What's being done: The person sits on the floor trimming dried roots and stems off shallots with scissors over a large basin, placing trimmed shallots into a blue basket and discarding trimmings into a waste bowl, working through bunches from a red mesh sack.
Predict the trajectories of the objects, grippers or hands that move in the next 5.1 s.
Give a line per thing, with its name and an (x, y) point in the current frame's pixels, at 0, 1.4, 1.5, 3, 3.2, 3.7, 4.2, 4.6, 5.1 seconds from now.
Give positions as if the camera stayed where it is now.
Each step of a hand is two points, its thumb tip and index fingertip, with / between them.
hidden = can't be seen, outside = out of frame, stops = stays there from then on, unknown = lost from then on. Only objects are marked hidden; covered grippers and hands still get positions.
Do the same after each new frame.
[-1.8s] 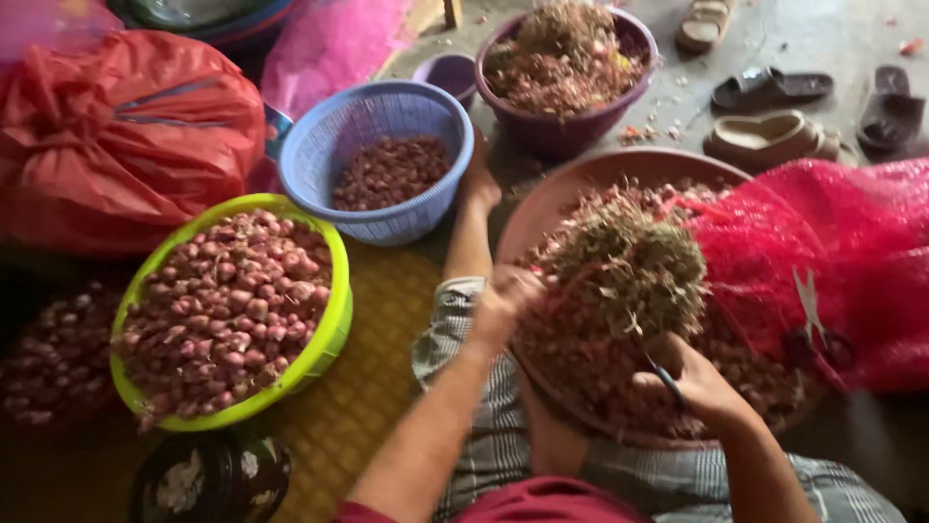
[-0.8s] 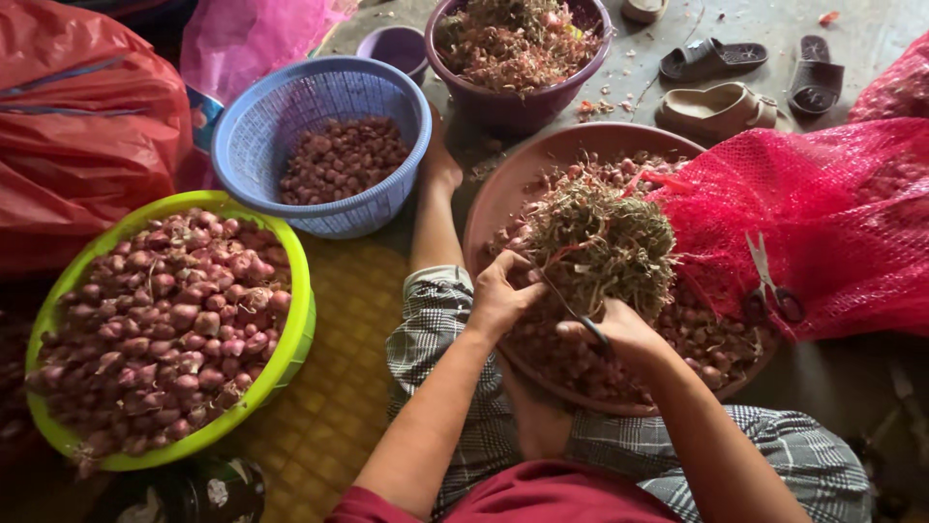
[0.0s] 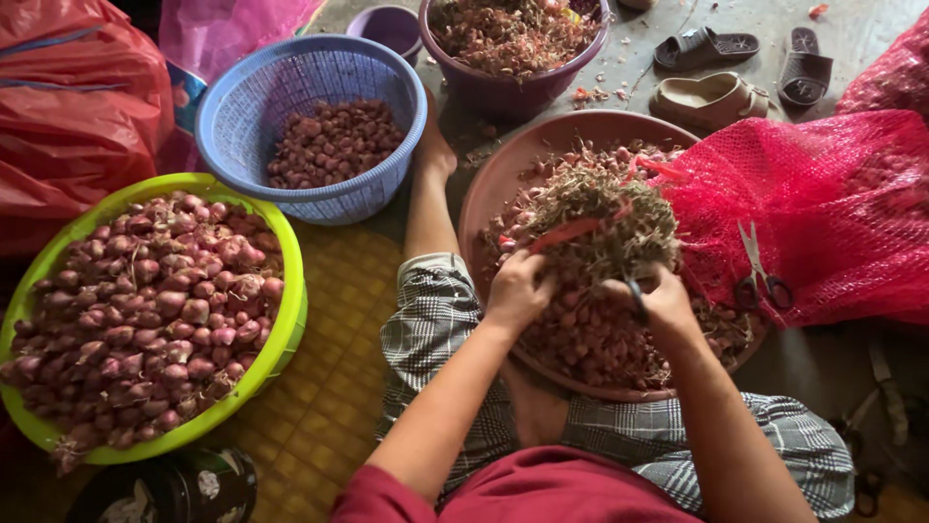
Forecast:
black-handled scissors: (633, 288) (669, 326) (670, 333) (661, 340) (674, 345) (674, 365) (681, 373) (673, 370) (663, 362)
tied bunch of shallots with dried stems: (598, 225) (630, 227) (629, 227) (636, 234) stops
left hand: (549, 277)/(548, 263) (607, 278)/(599, 265) (602, 273)/(594, 266) (617, 313)/(603, 315) (612, 312)/(612, 313) (583, 307)/(580, 304) (596, 327)/(591, 319) (594, 319)/(593, 317) (609, 338)/(606, 334)
right hand: (606, 285)/(623, 280) (651, 334)/(656, 301) (654, 342)/(658, 311) (648, 354)/(642, 317) (656, 360)/(658, 319) (652, 376)/(661, 324) (667, 386)/(683, 331) (653, 385)/(658, 335) (641, 372)/(648, 342)

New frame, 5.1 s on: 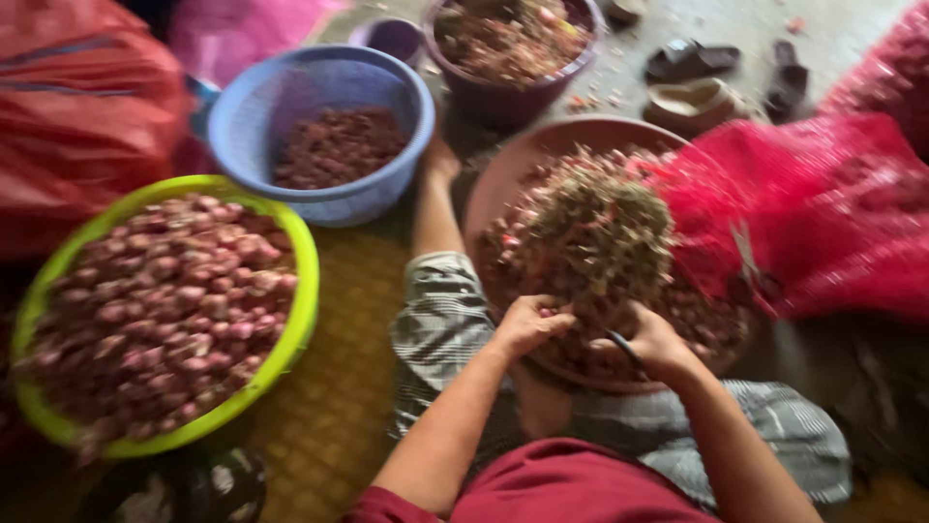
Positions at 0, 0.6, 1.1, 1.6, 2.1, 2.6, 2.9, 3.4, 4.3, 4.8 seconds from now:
black-handled scissors: (615, 337) (649, 326) (658, 356) (655, 345) (672, 360) (657, 355) (650, 336) (689, 304) (662, 229) (671, 236)
tied bunch of shallots with dried stems: (595, 230) (595, 230) (610, 236) (612, 238) (612, 242) (615, 241) (613, 239) (633, 224) (627, 195) (635, 199)
left hand: (569, 318)/(567, 315) (547, 252)/(541, 243) (592, 317)/(580, 306) (600, 312)/(591, 300) (606, 323)/(599, 314) (606, 324)/(603, 322) (585, 308)/(585, 304) (597, 276)/(588, 255) (629, 231)/(631, 208) (628, 207)/(632, 196)
right hand: (595, 345)/(604, 320) (625, 333)/(637, 317) (645, 370)/(644, 341) (637, 356)/(646, 323) (657, 374)/(662, 352) (644, 369)/(649, 327) (631, 344)/(639, 308) (665, 305)/(682, 297) (650, 234)/(680, 191) (657, 245)/(688, 199)

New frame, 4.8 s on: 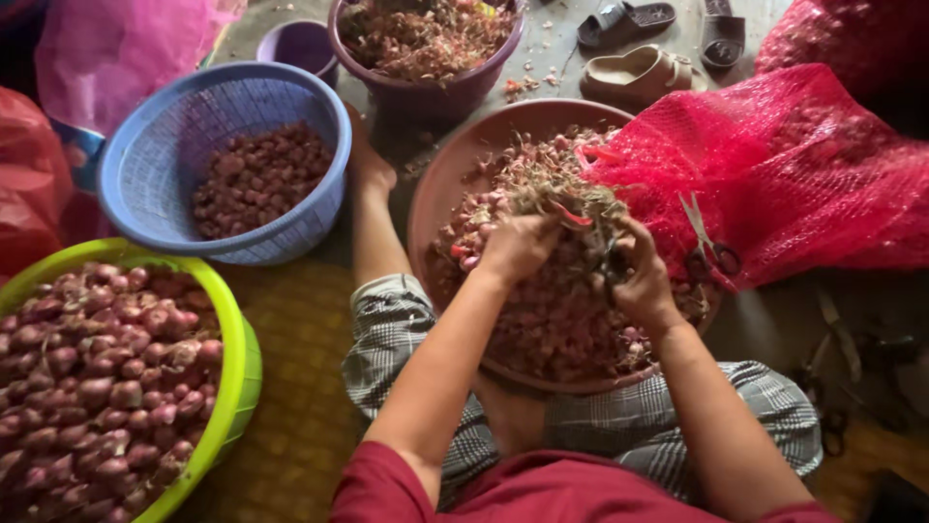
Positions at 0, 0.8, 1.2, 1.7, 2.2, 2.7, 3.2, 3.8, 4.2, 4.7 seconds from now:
black-handled scissors: (608, 264) (641, 282) (649, 301) (665, 313) (672, 339) (642, 338) (636, 319) (680, 332) (685, 352) (663, 335)
tied bunch of shallots with dried stems: (566, 218) (584, 218) (591, 224) (593, 232) (588, 245) (590, 240) (594, 238) (588, 243) (603, 245) (599, 242)
left hand: (556, 234)/(559, 219) (596, 264)/(589, 247) (576, 227)/(577, 215) (587, 272)/(577, 264) (593, 294)/(579, 277) (598, 283)/(581, 272) (603, 291)/(591, 276) (585, 279)/(580, 284) (617, 295)/(604, 284) (588, 297)/(586, 292)
right hand: (594, 277)/(621, 220) (620, 283)/(648, 223) (626, 307)/(647, 242) (642, 321)/(658, 256) (654, 354)/(664, 320) (625, 347)/(622, 339) (621, 330)/(613, 304) (674, 352)/(660, 333) (670, 363)/(669, 347) (639, 345)/(648, 328)

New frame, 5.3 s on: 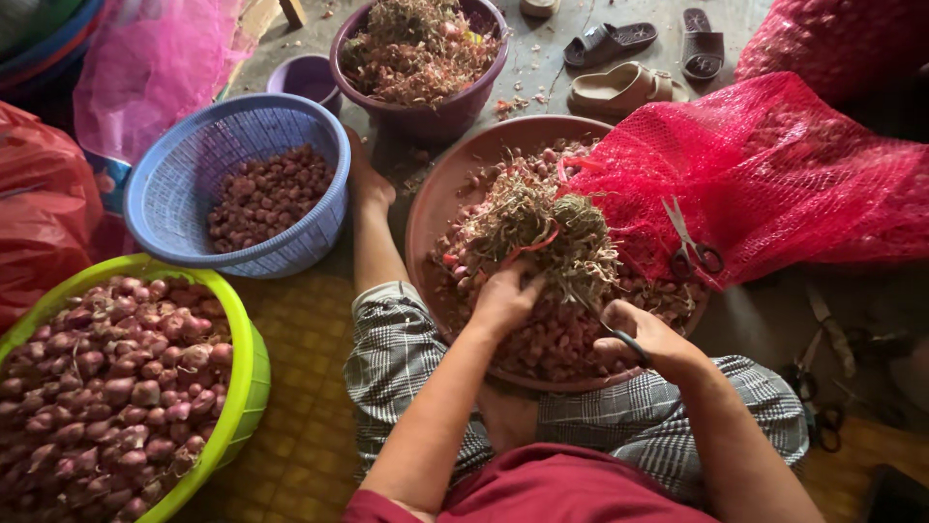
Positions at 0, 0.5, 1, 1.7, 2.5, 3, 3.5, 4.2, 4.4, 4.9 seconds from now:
black-handled scissors: (611, 330) (606, 322) (582, 305) (560, 328) (571, 293) (579, 296) (569, 308) (558, 304) (563, 309) (557, 326)
tied bunch of shallots with dried stems: (546, 234) (548, 232) (549, 231) (522, 249) (528, 222) (541, 235) (536, 226) (535, 235) (532, 236) (540, 240)
left hand: (541, 280)/(535, 272) (539, 274)/(531, 259) (546, 279)/(540, 275) (397, 261)/(421, 272) (515, 266)/(524, 249) (527, 277)/(528, 256) (511, 258)/(511, 250) (493, 270)/(497, 267) (502, 282)/(498, 268) (502, 280)/(497, 276)
right hand: (595, 342)/(599, 325) (592, 334)/(598, 326) (565, 313)/(567, 301) (540, 342)/(545, 324) (545, 299)/(561, 277) (559, 305)/(578, 271) (557, 320)/(566, 314) (536, 311)/(546, 304) (545, 321)/(558, 314) (537, 339)/(553, 345)

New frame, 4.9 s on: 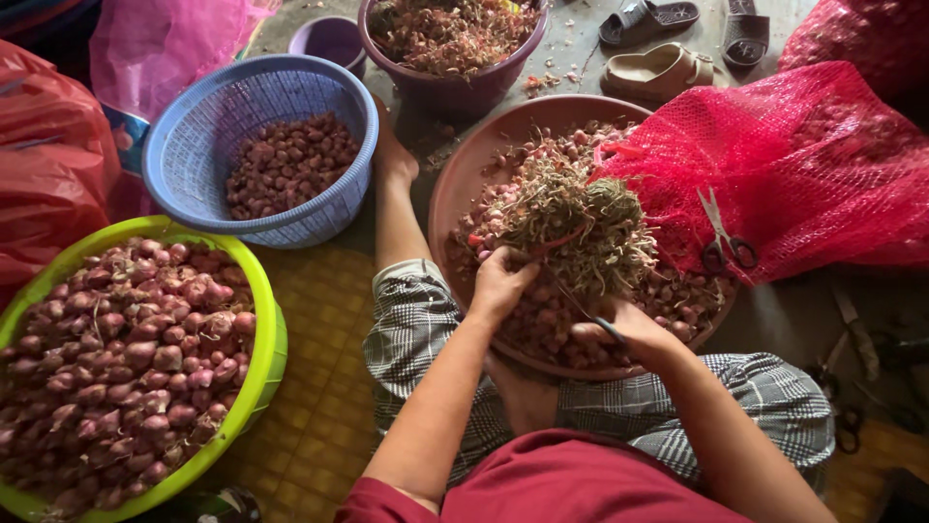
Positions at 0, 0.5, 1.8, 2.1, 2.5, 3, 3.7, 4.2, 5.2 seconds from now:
black-handled scissors: (595, 318) (578, 300) (623, 298) (625, 309) (628, 312) (624, 321) (617, 310) (627, 325) (605, 311)
left hand: (536, 266)/(529, 262) (526, 269)/(524, 267) (551, 274)/(550, 258) (557, 281)/(552, 262) (569, 276)/(551, 266) (556, 271)/(554, 264) (541, 273)/(548, 272) (573, 296)/(565, 277) (572, 291)/(568, 290)
right hand: (575, 331)/(588, 337) (560, 311)/(561, 299) (601, 301)/(611, 268) (605, 317)/(607, 282) (609, 321)/(608, 295) (610, 333)/(608, 315) (594, 322)/(601, 299) (611, 338)/(610, 307) (592, 326)/(593, 298)

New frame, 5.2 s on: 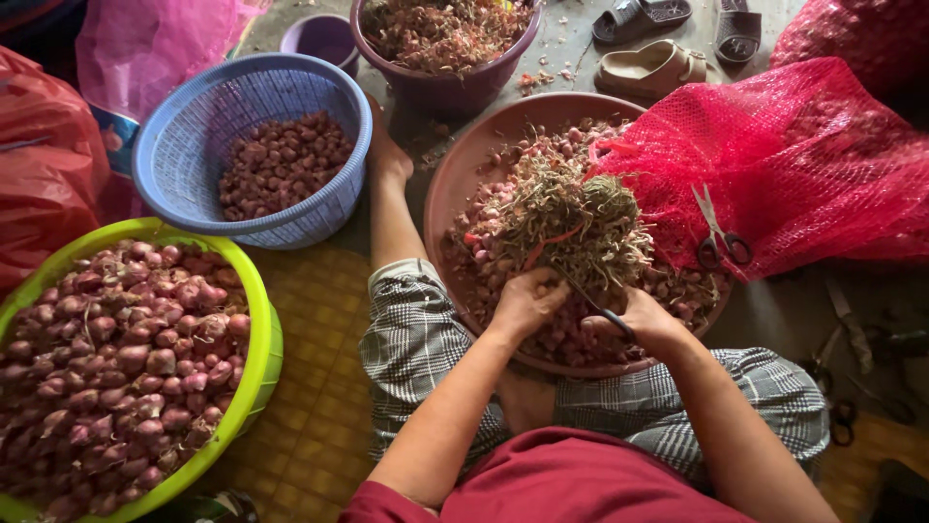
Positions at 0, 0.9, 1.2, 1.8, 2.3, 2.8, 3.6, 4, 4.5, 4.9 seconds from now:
black-handled scissors: (599, 309) (614, 309) (617, 312) (580, 302) (586, 304) (590, 324) (600, 315) (603, 320) (595, 311) (596, 313)
left hand: (566, 290)/(563, 288) (411, 181)/(386, 161) (562, 291)/(548, 265) (529, 262)/(529, 261) (520, 263)/(523, 262) (536, 294)/(527, 286) (539, 274)/(549, 257) (533, 272)/(525, 253) (541, 265)/(527, 242) (532, 260)/(522, 259)
right hand: (587, 325)/(587, 297) (591, 319)/(597, 295) (597, 324)/(603, 298) (560, 317)/(562, 312) (562, 314)/(573, 289) (574, 341)/(581, 314) (580, 327)/(583, 278) (587, 334)/(596, 291) (575, 323)/(585, 321) (576, 322)/(581, 304)

